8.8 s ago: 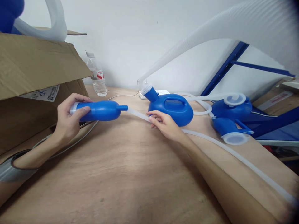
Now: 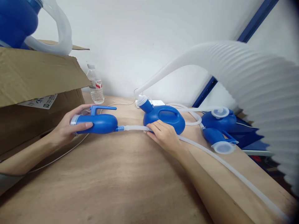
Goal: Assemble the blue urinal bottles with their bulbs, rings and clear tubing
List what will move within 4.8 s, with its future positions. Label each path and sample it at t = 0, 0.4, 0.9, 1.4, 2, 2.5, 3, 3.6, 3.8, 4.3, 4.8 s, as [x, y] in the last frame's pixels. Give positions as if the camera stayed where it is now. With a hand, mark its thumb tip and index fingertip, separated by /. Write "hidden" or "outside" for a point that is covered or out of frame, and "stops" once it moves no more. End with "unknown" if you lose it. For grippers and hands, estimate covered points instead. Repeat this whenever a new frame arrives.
blue bulb with handle: [98, 123] [98, 124] [104, 130] [106, 130] [107, 131] [109, 136] [114, 149] [120, 145] [114, 138] [108, 144] [100, 151]
clear corrugated tube: [196, 145] [195, 144] [193, 140] [192, 140] [192, 140] [190, 137] [187, 134] [188, 132] [187, 128] [187, 125] [182, 119]
left hand: [91, 124]/[95, 108] [93, 122]/[96, 107] [102, 134]/[103, 111] [103, 134]/[104, 111] [104, 135]/[105, 113] [103, 145]/[107, 117] [105, 161]/[117, 140] [100, 152]/[112, 150] [99, 146]/[106, 137] unknown
right hand: [147, 131]/[149, 126] [147, 130]/[144, 122] [138, 136]/[132, 130] [139, 130]/[140, 132] [140, 135]/[135, 132] [137, 135]/[135, 135] [133, 139]/[134, 140] [136, 135]/[137, 136] [139, 134]/[138, 132] [136, 139]/[135, 134] [133, 140]/[132, 135]

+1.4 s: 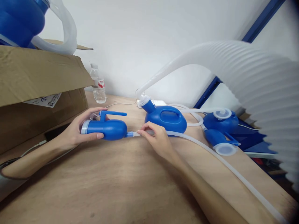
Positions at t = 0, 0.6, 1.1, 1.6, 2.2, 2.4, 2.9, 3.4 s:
blue bulb with handle: [107, 129] [109, 130] [111, 135] [116, 148] [121, 144] [116, 137] [109, 143] [102, 150]
clear corrugated tube: [194, 141] [193, 141] [192, 138] [189, 135] [189, 133] [188, 129] [189, 125] [184, 120]
left hand: [105, 132]/[106, 110] [106, 134]/[107, 112] [105, 144]/[110, 116] [107, 159]/[120, 138] [102, 151]/[114, 149] [101, 145]/[108, 136] unknown
right hand: [141, 130]/[142, 132] [141, 135]/[136, 132] [138, 134]/[136, 134] [134, 139]/[135, 140] [137, 134]/[138, 136] [140, 134]/[140, 132] [137, 139]/[136, 134] [134, 139]/[134, 134]

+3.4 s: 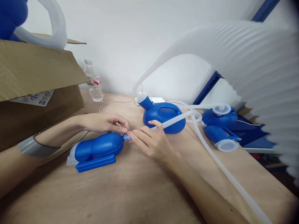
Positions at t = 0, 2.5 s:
clear corrugated tube: [182, 116] [185, 122]

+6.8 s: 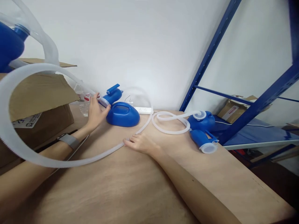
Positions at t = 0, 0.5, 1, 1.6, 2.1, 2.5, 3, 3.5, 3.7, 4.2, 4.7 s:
blue bulb with handle: [112, 96] [99, 113] [94, 118] stops
clear corrugated tube: [103, 155] [90, 141] [67, 147] stops
blue bulb with handle: [203, 140] [203, 140] [203, 140] [199, 136] [167, 148] [120, 164] [120, 155] [122, 158] stops
clear plastic lid: [209, 148] [209, 148] [209, 148] [178, 154] [143, 161] [104, 168] [108, 154] [109, 160] [109, 161] [107, 163] [107, 161]
left hand: [109, 105]/[99, 93] [99, 124]/[92, 113] [89, 149]/[79, 151] [97, 135]/[106, 131] [114, 154]/[118, 142] [116, 173]/[117, 147] [111, 162]/[117, 148] [114, 170]/[116, 164] [117, 175]/[117, 169] [115, 169]/[114, 170] [111, 165]/[109, 172]
right hand: [127, 143]/[126, 141] [112, 137]/[111, 134] [113, 137]/[114, 132] [193, 142]/[197, 131] unknown

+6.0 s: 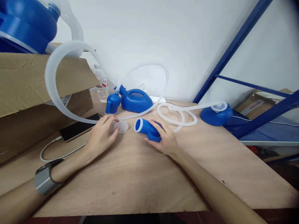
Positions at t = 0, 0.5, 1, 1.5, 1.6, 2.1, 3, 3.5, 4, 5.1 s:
blue bulb with handle: [149, 129] [140, 141] [142, 138] [149, 128] [147, 129] [156, 126] [166, 136] stops
clear corrugated tube with cap: [178, 114] [178, 114] [178, 114] [178, 114] [178, 114] [178, 114] [178, 114] [178, 114] [177, 107] [174, 109]
blue urinal bottle: [217, 114] [217, 114] [217, 114] [217, 114] [217, 114] [217, 114] [206, 122] [211, 131] [208, 149] [212, 157]
white plastic ring: [138, 125] [129, 140] [123, 129] [125, 132] [124, 131] [125, 132] [125, 132] [126, 135] hidden [128, 138]
left hand: [118, 127]/[118, 123] [134, 148]/[131, 151] [127, 135]/[123, 140] [129, 139]/[124, 139] [128, 137]/[124, 138] [127, 138]/[123, 140] [126, 137]/[125, 135] [129, 136]/[133, 132] [193, 129]/[195, 108] [176, 109]/[171, 102]
right hand: [146, 139]/[149, 121] [139, 152]/[138, 133] [145, 144]/[142, 130] [148, 136]/[147, 121] [146, 137]/[146, 121] [154, 133]/[156, 111] [195, 113]/[200, 99] [196, 119]/[196, 108] [196, 125]/[196, 127] [189, 141]/[187, 122]

